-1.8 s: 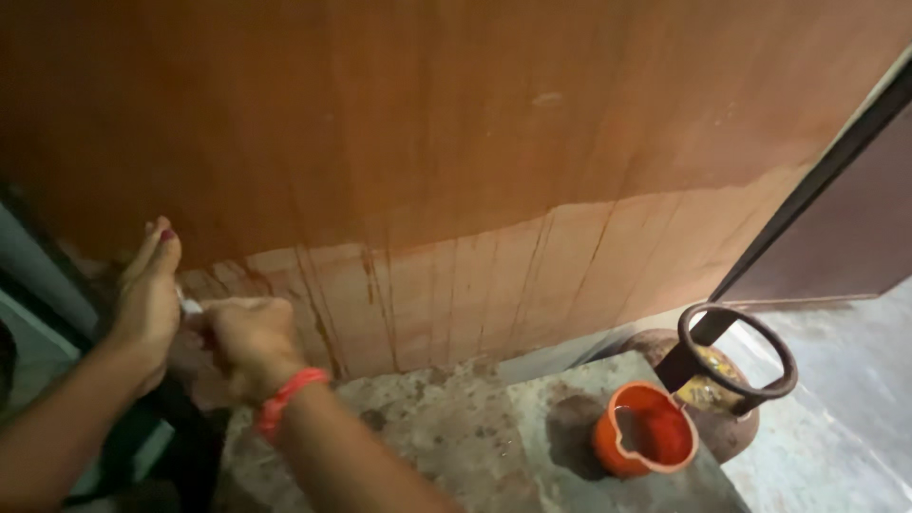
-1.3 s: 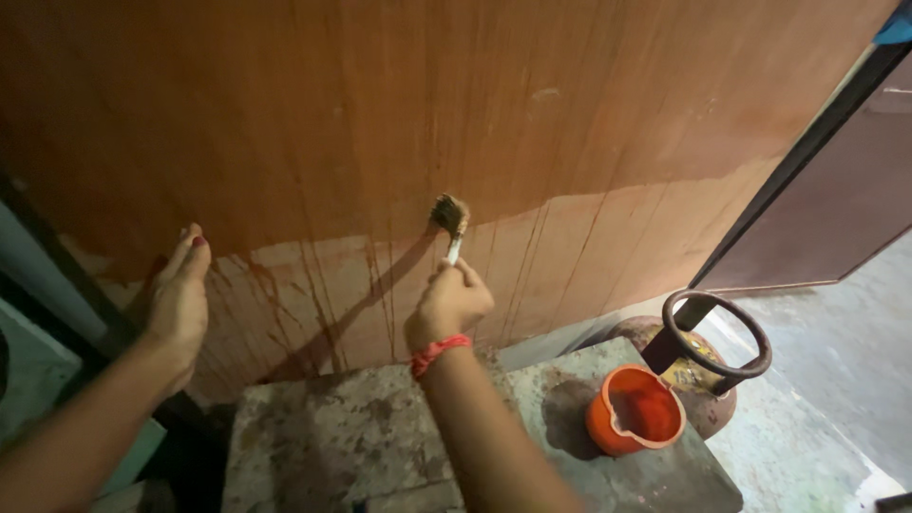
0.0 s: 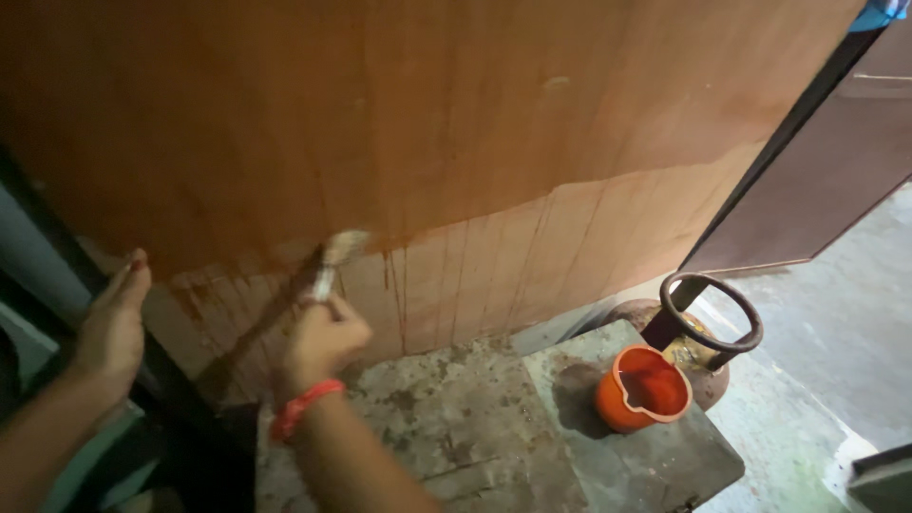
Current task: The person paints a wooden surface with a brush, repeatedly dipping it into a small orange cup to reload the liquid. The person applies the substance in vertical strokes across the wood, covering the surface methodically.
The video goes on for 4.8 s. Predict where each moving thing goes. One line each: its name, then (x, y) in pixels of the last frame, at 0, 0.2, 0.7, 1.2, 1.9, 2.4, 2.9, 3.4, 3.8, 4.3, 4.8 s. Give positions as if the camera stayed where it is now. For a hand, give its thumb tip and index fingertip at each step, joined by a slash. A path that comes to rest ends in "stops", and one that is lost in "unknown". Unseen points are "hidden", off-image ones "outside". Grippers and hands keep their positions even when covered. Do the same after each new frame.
paintbrush with white handle: (326, 276) (215, 288) (373, 256) (127, 305) (103, 286) (151, 335) (174, 321) (399, 298) (201, 316) (363, 275) (504, 263)
left hand: (144, 257)/(128, 246) (104, 263)/(93, 255) (82, 258)/(80, 248) outside outside outside outside (30, 285)/(41, 280) (42, 285)/(41, 277) (242, 252)/(235, 254) (323, 249)/(306, 252)
right hand: (316, 304)/(311, 289) (221, 325)/(217, 309) (373, 278)/(370, 268) (126, 340)/(132, 323) (128, 329)/(139, 307) (186, 357)/(185, 342) (203, 342)/(208, 326) (385, 316)/(388, 307) (218, 347)/(209, 336) (389, 300)/(380, 289) (500, 282)/(496, 274)

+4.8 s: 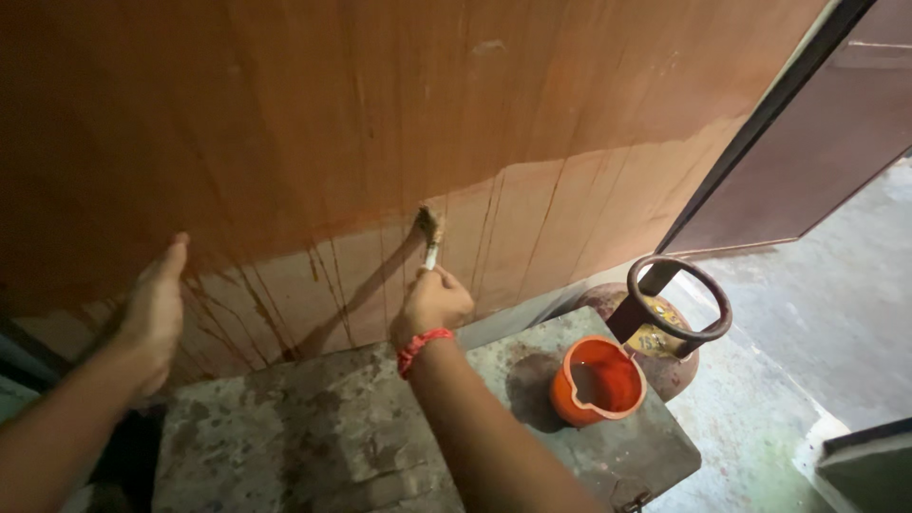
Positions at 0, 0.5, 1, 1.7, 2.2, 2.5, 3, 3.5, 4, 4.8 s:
paintbrush with white handle: (432, 249) (249, 275) outside (221, 266) (410, 248) (490, 334) (687, 341) (705, 328) (632, 357) (716, 286)
left hand: (180, 241)/(177, 243) outside outside (93, 263)/(106, 262) (292, 257)/(273, 273) (424, 304)/(419, 300) (590, 319)/(594, 318) (592, 337)/(578, 314) (573, 340)/(555, 317) (647, 326)/(630, 294)
right hand: (427, 271)/(423, 261) (240, 300)/(240, 285) outside (260, 281)/(249, 279) (425, 272)/(416, 262) (504, 347)/(493, 337) (689, 338)/(694, 338) (708, 330)/(705, 321) (635, 361)/(632, 355) (720, 287)/(715, 287)

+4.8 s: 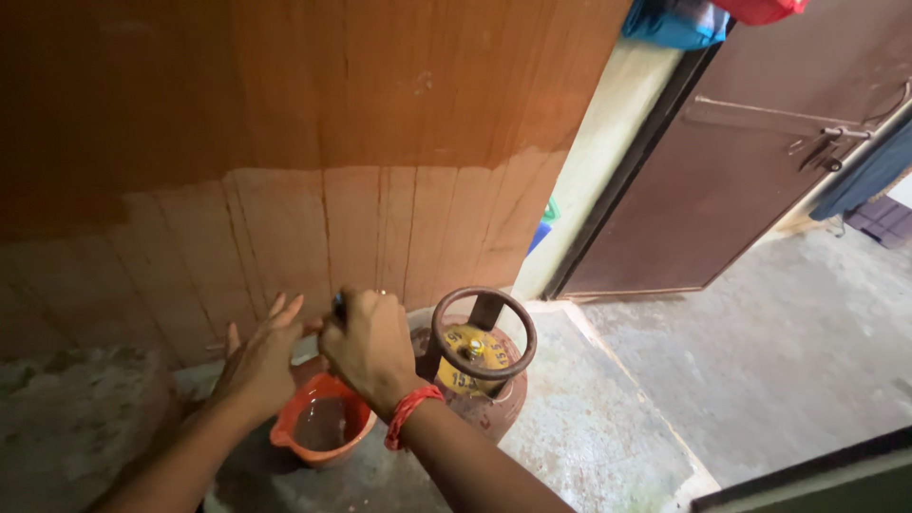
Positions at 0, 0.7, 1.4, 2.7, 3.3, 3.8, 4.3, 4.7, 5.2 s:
paintbrush with white handle: (331, 316) outside outside outside outside outside (35, 274) outside (175, 236)
left hand: (323, 366)/(318, 326) outside outside outside outside outside outside outside outside
right hand: (328, 318)/(339, 319) outside outside outside outside outside (21, 293)/(20, 283) outside (180, 252)/(168, 251)

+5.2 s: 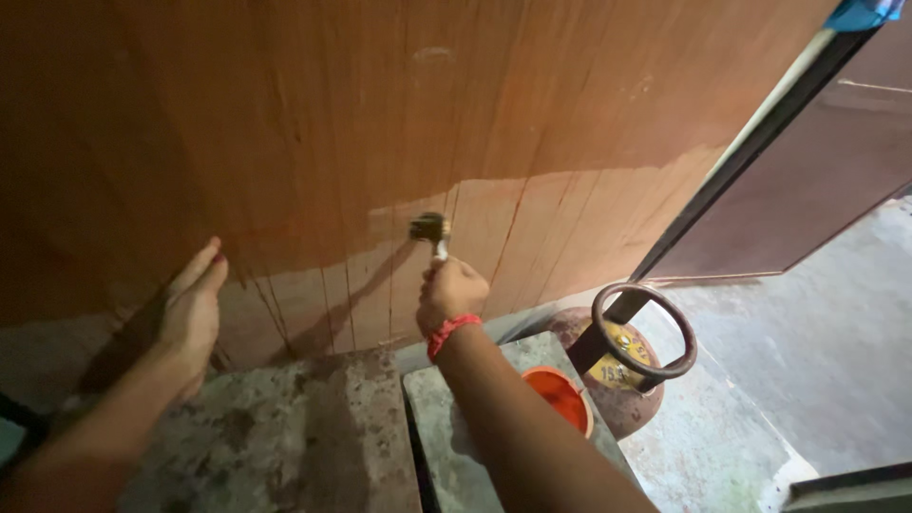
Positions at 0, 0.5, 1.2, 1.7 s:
paintbrush with white handle: (440, 247) (362, 260) (602, 212) (466, 244)
left hand: (219, 259)/(214, 246) (313, 243)/(306, 226) (454, 219)/(437, 209) (453, 210)/(438, 200)
right hand: (445, 262)/(435, 260) (379, 274)/(372, 271) (590, 222)/(585, 217) (472, 253)/(466, 249)

